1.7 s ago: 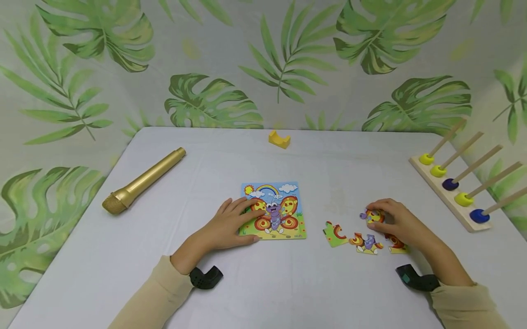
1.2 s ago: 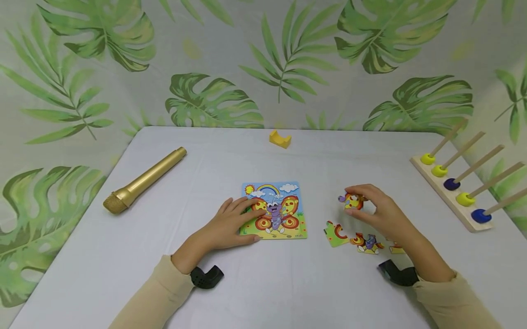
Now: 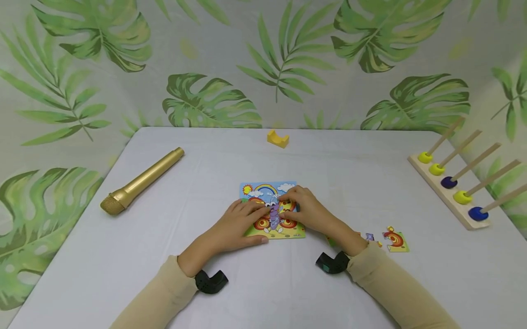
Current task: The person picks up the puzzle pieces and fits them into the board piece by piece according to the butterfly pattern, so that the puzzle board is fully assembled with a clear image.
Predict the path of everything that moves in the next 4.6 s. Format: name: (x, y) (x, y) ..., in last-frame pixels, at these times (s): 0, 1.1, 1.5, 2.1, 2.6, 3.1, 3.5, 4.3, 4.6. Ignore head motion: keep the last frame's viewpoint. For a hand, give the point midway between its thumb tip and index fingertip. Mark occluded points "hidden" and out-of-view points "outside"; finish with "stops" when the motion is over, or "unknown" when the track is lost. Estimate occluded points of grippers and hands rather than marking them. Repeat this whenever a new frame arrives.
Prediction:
green corner puzzle piece: (332, 241) (332, 241) (332, 241) (332, 241) (332, 241) (335, 234) (326, 229) (260, 223) (256, 223)
left hand: (273, 223) (266, 218) (250, 218) (249, 218) unknown
right hand: (281, 207) (288, 207) (289, 207) (316, 202) (335, 227) (333, 232) (325, 227) (259, 220) (254, 220)

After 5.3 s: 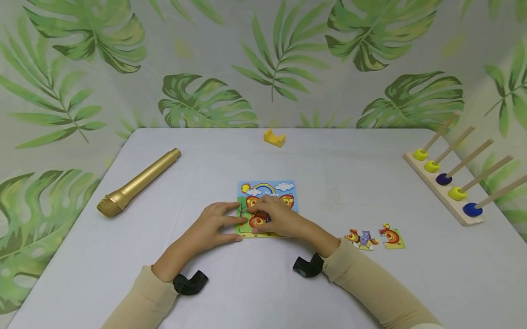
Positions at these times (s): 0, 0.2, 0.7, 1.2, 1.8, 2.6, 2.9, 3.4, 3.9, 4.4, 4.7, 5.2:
purple butterfly body puzzle piece: (361, 239) (361, 239) (361, 239) (361, 239) (361, 240) (348, 228) (313, 221) (280, 223) (270, 222) stops
right hand: (253, 220) (254, 219) (302, 207) (356, 226) (358, 239) (346, 229) (312, 221) (279, 223) (268, 223) (266, 224) (270, 222) (294, 214)

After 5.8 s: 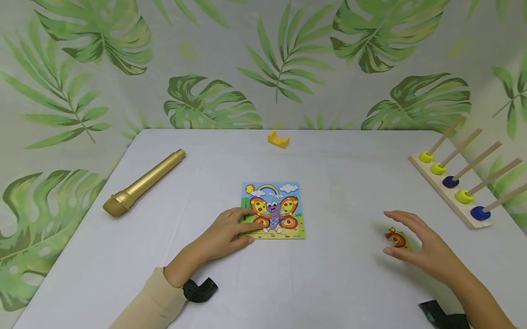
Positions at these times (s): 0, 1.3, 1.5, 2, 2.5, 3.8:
red wing corner puzzle piece: (397, 239) (400, 248) (394, 238) (328, 224) (293, 226) (289, 224)
right hand: (384, 229) (394, 247) (388, 239) (327, 225) (293, 227) (291, 220)

